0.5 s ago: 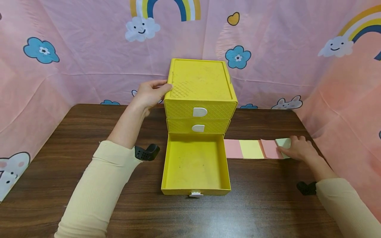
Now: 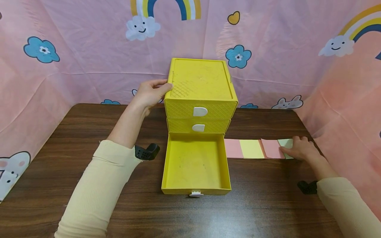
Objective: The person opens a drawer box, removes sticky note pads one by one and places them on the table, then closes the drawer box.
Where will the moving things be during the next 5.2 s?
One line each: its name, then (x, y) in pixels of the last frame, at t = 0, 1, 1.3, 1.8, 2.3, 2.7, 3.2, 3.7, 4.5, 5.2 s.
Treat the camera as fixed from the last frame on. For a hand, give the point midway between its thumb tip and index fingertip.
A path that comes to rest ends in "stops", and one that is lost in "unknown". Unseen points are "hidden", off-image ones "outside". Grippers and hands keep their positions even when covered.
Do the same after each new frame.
right hand: (282, 144) (282, 143) (282, 143) (282, 142) (279, 140) (273, 138) (262, 138) (252, 139) (233, 148) (214, 164)

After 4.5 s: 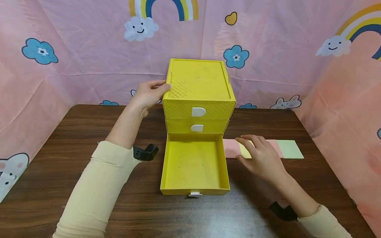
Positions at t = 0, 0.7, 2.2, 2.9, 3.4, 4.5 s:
right hand: (231, 147) (213, 164) (189, 197) (190, 195) (191, 194) (192, 189)

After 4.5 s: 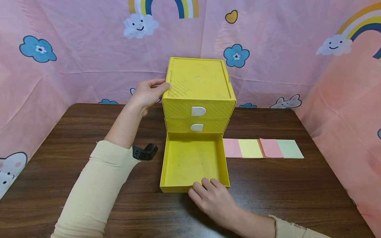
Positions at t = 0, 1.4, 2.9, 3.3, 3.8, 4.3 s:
yellow plastic drawer: (195, 163) (195, 150) (195, 142) (195, 140) stops
right hand: (191, 189) (190, 168) (189, 147) (188, 144) (189, 140) (189, 138)

